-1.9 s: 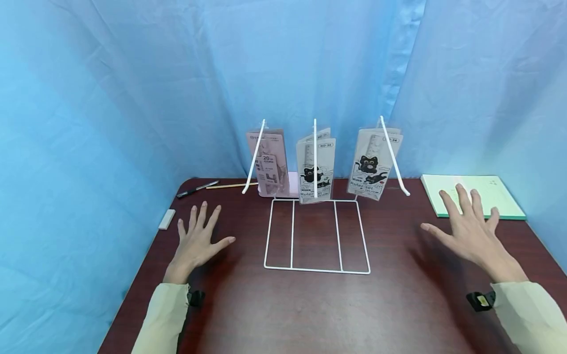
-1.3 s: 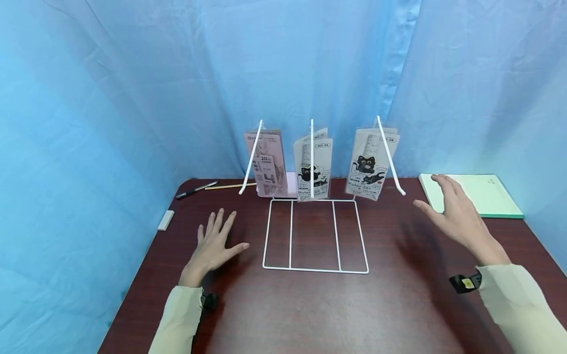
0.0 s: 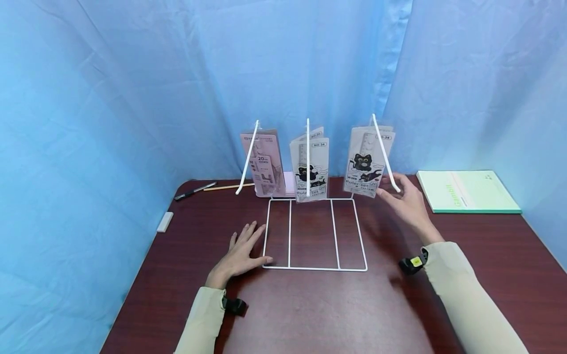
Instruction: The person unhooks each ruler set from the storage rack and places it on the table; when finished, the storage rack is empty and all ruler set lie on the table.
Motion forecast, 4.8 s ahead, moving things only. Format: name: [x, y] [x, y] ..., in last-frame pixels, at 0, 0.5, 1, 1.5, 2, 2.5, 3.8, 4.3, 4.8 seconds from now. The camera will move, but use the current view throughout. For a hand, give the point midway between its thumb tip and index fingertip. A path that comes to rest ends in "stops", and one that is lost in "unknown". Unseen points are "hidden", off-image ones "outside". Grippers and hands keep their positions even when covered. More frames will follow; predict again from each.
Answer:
white ruler set pack with black cats: [367, 164] [367, 164] [366, 163] [367, 164] [365, 164] [363, 164] [368, 174] [368, 178] [371, 183]
right hand: [384, 182] [380, 185] [376, 187] [375, 190] [372, 186] [369, 183] [375, 193] [376, 197] [377, 202]

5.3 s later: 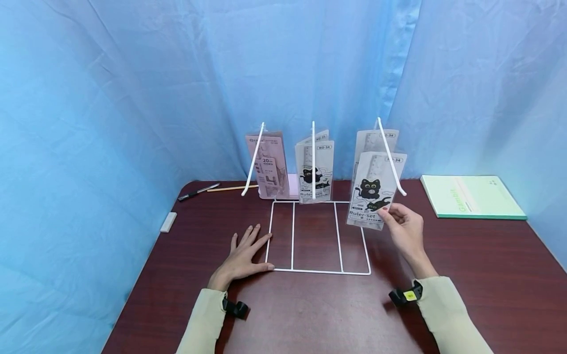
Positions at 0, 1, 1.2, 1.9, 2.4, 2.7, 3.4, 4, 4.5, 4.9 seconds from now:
white ruler set pack with black cats: [376, 190] [378, 196] [377, 194] [379, 200] [381, 208] [382, 212] [385, 219] [388, 225] [391, 230] [392, 234]
right hand: [382, 209] [384, 214] [384, 214] [386, 219] [388, 227] [390, 231] [392, 238] [395, 245] [399, 251] [400, 255]

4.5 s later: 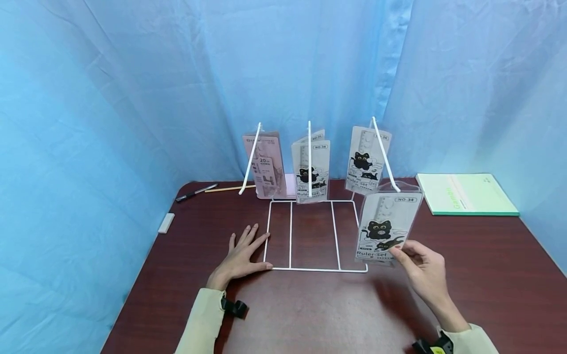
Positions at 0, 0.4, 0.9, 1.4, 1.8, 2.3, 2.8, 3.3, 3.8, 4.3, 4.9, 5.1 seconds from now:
white ruler set pack with black cats: [387, 228] [388, 232] [392, 236] [406, 241] [427, 242] [442, 236] [438, 231] [425, 231] [412, 237] [401, 244] [397, 251] [395, 252]
right hand: [395, 249] [396, 253] [397, 255] [408, 260] [426, 266] [441, 262] [443, 253] [437, 247] [427, 250] [416, 253] [414, 257] [411, 258]

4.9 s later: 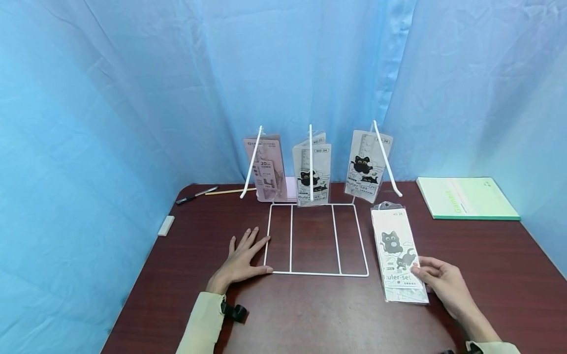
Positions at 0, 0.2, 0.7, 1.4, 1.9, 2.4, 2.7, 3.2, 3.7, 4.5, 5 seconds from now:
right hand: [415, 260] [413, 261] [410, 261] [409, 263] [414, 249] [404, 215] [394, 199] [384, 183] [373, 178] [370, 183] [373, 191]

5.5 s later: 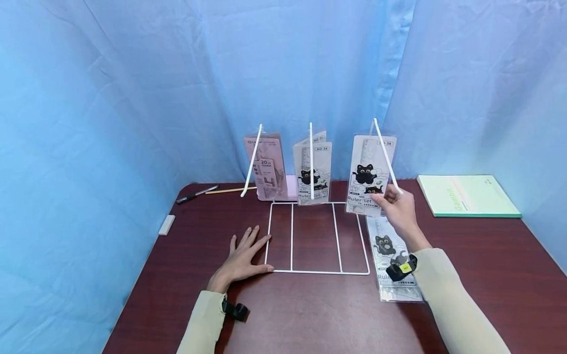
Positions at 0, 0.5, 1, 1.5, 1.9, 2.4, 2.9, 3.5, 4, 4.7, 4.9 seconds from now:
white ruler set pack with black cats: [370, 175] [372, 180] [373, 186] [375, 191] [376, 195] [379, 201] [380, 208] [383, 216] [386, 222] [389, 233] [390, 233]
right hand: [374, 192] [375, 196] [377, 202] [379, 208] [381, 214] [383, 219] [384, 225] [389, 235] [392, 244] [393, 251] [394, 251]

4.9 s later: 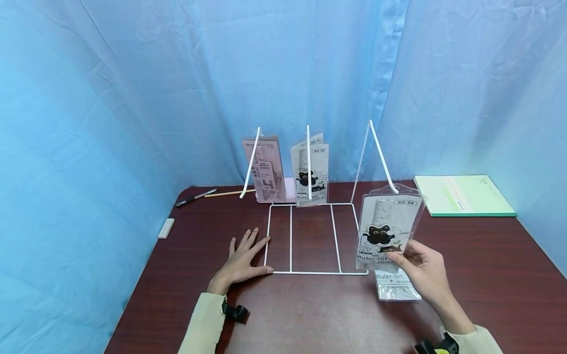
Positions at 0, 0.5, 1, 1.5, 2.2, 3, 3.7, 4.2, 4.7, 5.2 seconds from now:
white ruler set pack with black cats: [387, 233] [394, 239] [413, 241] [429, 238] [435, 241] [442, 252] [438, 258] [434, 257] stops
right hand: [392, 251] [398, 258] [412, 261] [430, 263] [445, 252] [456, 262] stops

